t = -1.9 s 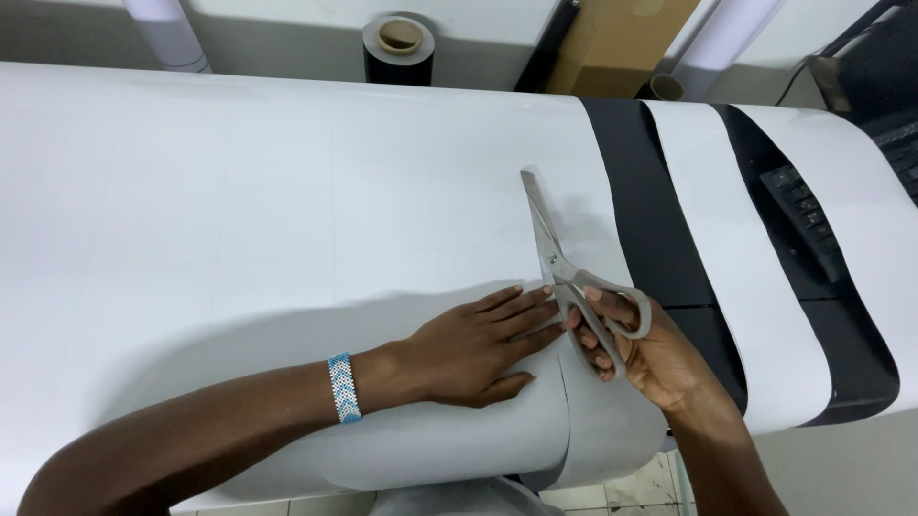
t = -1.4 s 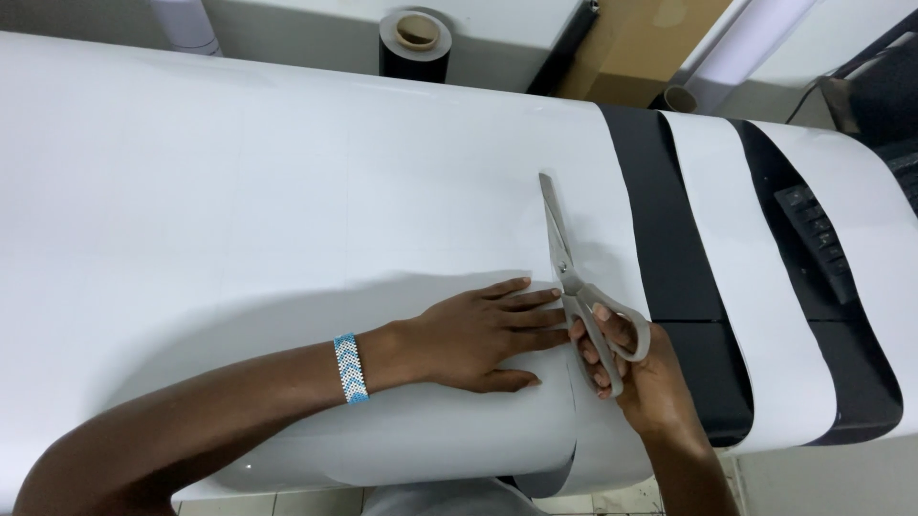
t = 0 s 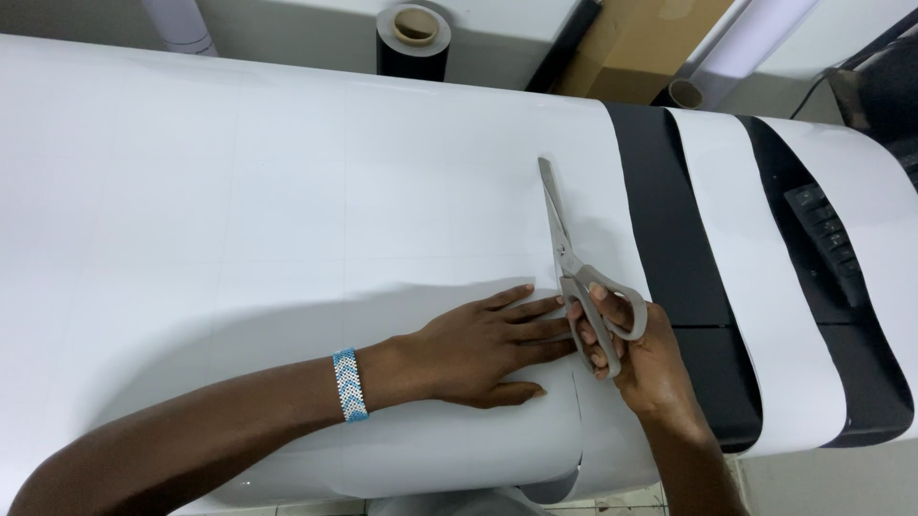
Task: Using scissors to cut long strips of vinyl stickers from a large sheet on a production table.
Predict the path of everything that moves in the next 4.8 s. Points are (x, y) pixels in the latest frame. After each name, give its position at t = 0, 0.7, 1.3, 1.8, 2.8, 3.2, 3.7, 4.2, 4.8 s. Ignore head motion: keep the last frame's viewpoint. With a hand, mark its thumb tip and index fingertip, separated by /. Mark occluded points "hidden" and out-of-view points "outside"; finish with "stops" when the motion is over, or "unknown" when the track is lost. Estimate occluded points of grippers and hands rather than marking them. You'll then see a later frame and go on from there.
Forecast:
grey-handled scissors: (567, 257) (561, 239) (560, 226) (556, 209) (552, 182) (548, 170) (548, 178) (567, 265) (567, 260)
large white vinyl sheet: (318, 264) (320, 262) (321, 262) (322, 262) (321, 263) (319, 262) (318, 269) (327, 291) (326, 275)
left hand: (539, 390)/(574, 347) (539, 390)/(576, 347) (542, 389)/(577, 345) (541, 389)/(578, 346) (541, 389)/(579, 345) (541, 389)/(577, 344) (545, 402)/(579, 352) (540, 512)/(592, 456) (540, 403)/(579, 384)
right hand: (591, 282)/(571, 317) (589, 261)/(566, 293) (586, 247)/(563, 278) (582, 227)/(558, 259) (575, 193)/(554, 226) (569, 180)/(549, 214) (557, 194)/(544, 224) (577, 291)/(556, 320) (591, 286)/(563, 315)

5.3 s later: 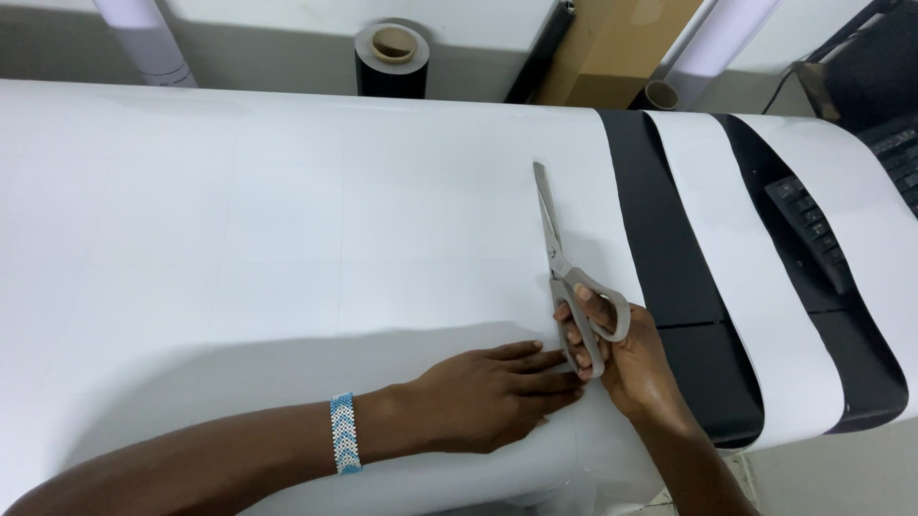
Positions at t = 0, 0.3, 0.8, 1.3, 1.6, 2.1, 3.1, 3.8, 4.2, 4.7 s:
grey-handled scissors: (558, 261) (556, 253) (553, 238) (550, 223) (548, 214) (545, 202) (541, 178) (543, 181) (552, 236) (553, 271)
large white vinyl sheet: (316, 298) (317, 297) (316, 297) (315, 297) (316, 296) (315, 297) (308, 294) (305, 304) (307, 320) (310, 305)
left hand: (543, 419)/(583, 392) (542, 419)/(582, 390) (543, 421)/(583, 392) (544, 420)/(583, 392) (546, 421)/(584, 392) (546, 420)/(584, 391) (545, 418)/(582, 392) (514, 314)/(531, 263) (537, 406)/(547, 327) (536, 385)/(549, 375)
right hand: (583, 286)/(559, 318) (580, 274)/(557, 306) (575, 257)/(555, 292) (569, 236)/(552, 273) (567, 228)/(550, 265) (561, 214)/(552, 249) (553, 186)/(546, 219) (550, 192)/(539, 224) (559, 253)/(546, 289) (571, 296)/(554, 327)

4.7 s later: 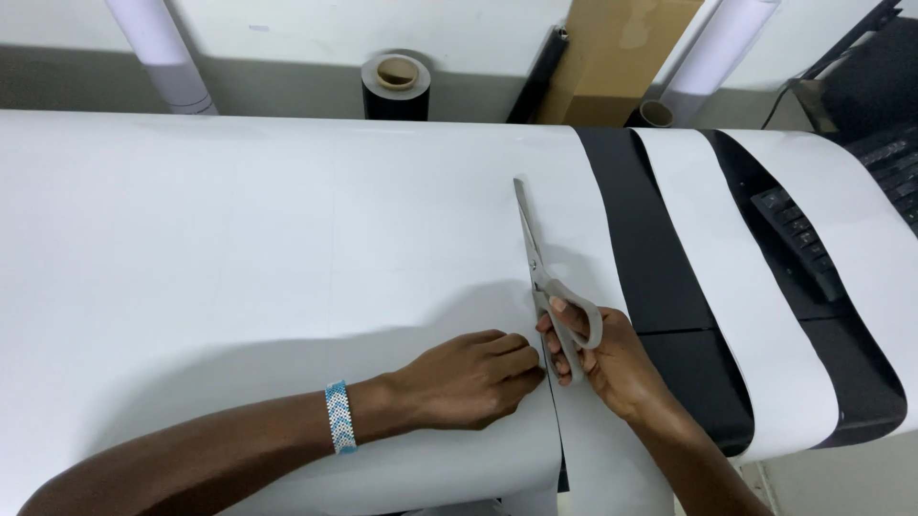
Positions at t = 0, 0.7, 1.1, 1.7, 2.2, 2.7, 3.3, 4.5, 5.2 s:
grey-handled scissors: (539, 275) (539, 271) (539, 268) (536, 254) (532, 242) (531, 231) (527, 216) (521, 205) (535, 275)
left hand: (523, 384)/(536, 375) (528, 398)/(554, 354) (530, 390)/(549, 359) (530, 393)/(553, 355) (532, 393)/(556, 353) (531, 393)/(556, 353) (531, 393)/(558, 351) (536, 411)/(561, 356) (547, 426)/(569, 418)
right hand: (556, 299)/(541, 329) (559, 293)/(541, 326) (559, 289)/(546, 320) (556, 271)/(542, 301) (552, 258)/(537, 288) (547, 243)/(534, 275) (543, 227)/(531, 259) (527, 216)/(521, 251) (547, 298)/(537, 331)

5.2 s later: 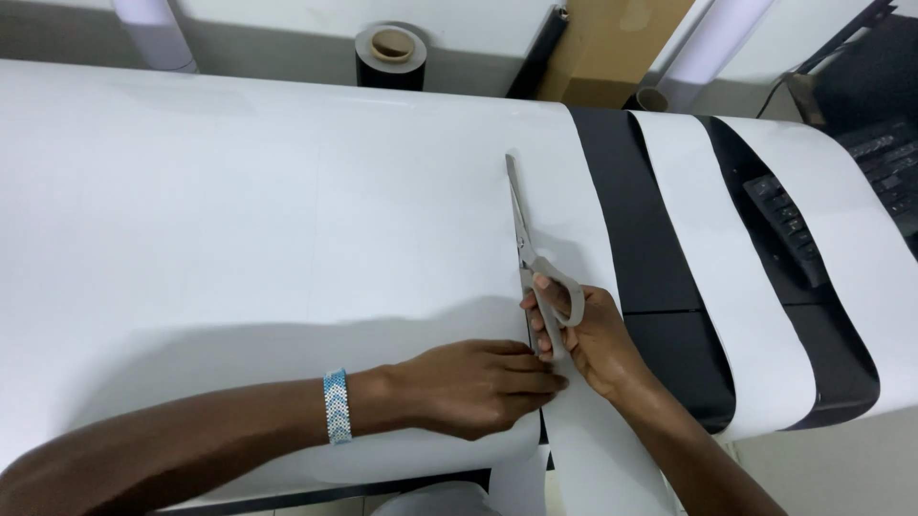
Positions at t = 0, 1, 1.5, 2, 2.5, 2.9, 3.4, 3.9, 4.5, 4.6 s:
grey-handled scissors: (526, 252) (526, 259) (525, 250) (525, 234) (522, 222) (519, 215) (517, 201) (512, 189) (510, 175) (511, 178)
large white vinyl sheet: (304, 275) (267, 292) (253, 289) (254, 286) (253, 286) (249, 289) (248, 287) (245, 290) stops
right hand: (538, 275)/(526, 309) (536, 277)/(529, 306) (536, 267)/(526, 295) (540, 247)/(527, 278) (533, 234)/(522, 266) (529, 224)/(520, 257) (526, 211)/(518, 241) (520, 195)/(513, 234) (516, 181)/(509, 219) (513, 182)/(509, 221)

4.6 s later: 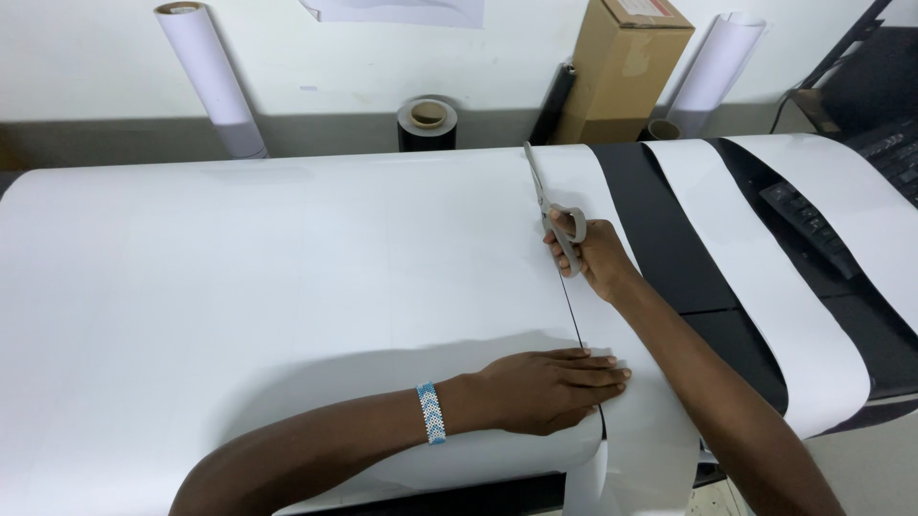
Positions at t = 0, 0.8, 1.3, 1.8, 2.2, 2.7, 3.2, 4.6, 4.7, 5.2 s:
grey-handled scissors: (546, 206) (540, 272) (539, 273) (536, 263) (530, 254) (526, 242) (520, 229) (508, 204) stops
large white vinyl sheet: (336, 318) (315, 317) (317, 315) (316, 313) (314, 316) (315, 314) (312, 316) (312, 316) (311, 315) (311, 323)
left hand: (589, 414)/(623, 386) (565, 423)/(610, 405) (574, 432)/(600, 386) (575, 433)/(602, 386) (576, 431)/(604, 387) (576, 432)/(606, 386) (577, 431)/(606, 387) (576, 430)/(605, 386) (575, 431)/(605, 386) (547, 359)/(569, 323)
right hand: (549, 210)/(549, 242) (553, 284)/(551, 317) (553, 286)/(551, 319) (552, 274)/(549, 307) (547, 264)/(544, 298) (539, 248)/(539, 284) (534, 234)/(533, 268) (516, 205)/(520, 236) (517, 204)/(519, 235) (519, 212)/(518, 240)

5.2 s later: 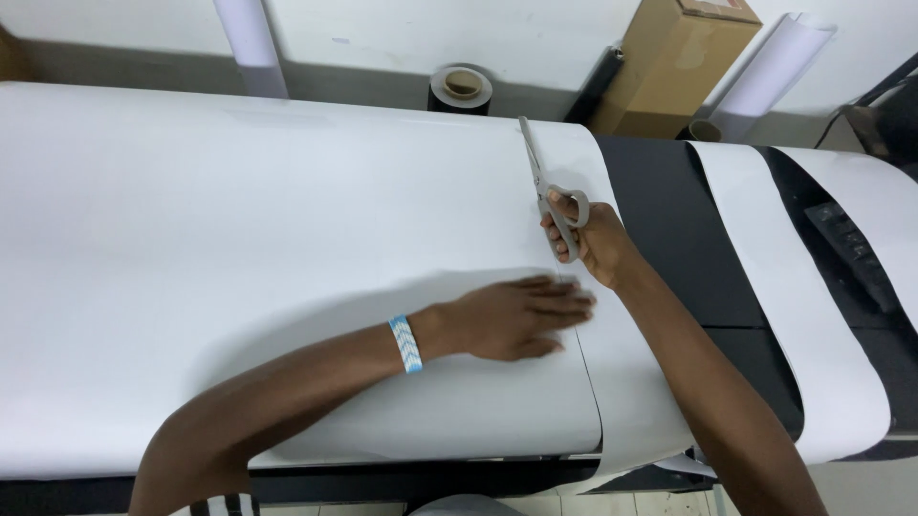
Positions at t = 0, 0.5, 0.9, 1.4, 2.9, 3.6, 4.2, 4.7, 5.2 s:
grey-handled scissors: (542, 186) (544, 205) (555, 232) (551, 226) (540, 194) (535, 180) (532, 173) (535, 191) (554, 234)
left hand: (561, 349)/(588, 316) (565, 378)/(594, 340) (569, 393)/(600, 360) (558, 352)/(592, 342) (560, 355)/(593, 344) (559, 355)/(593, 344) (560, 356)/(590, 344) (567, 389)/(600, 364) (559, 370)/(590, 352)
right hand: (552, 194)/(546, 224) (553, 215)/(547, 246) (567, 244)/(560, 274) (570, 238)/(556, 268) (552, 203)/(545, 232) (544, 188)/(539, 217) (540, 179)/(535, 207) (543, 200)/(537, 232) (569, 249)/(557, 280)

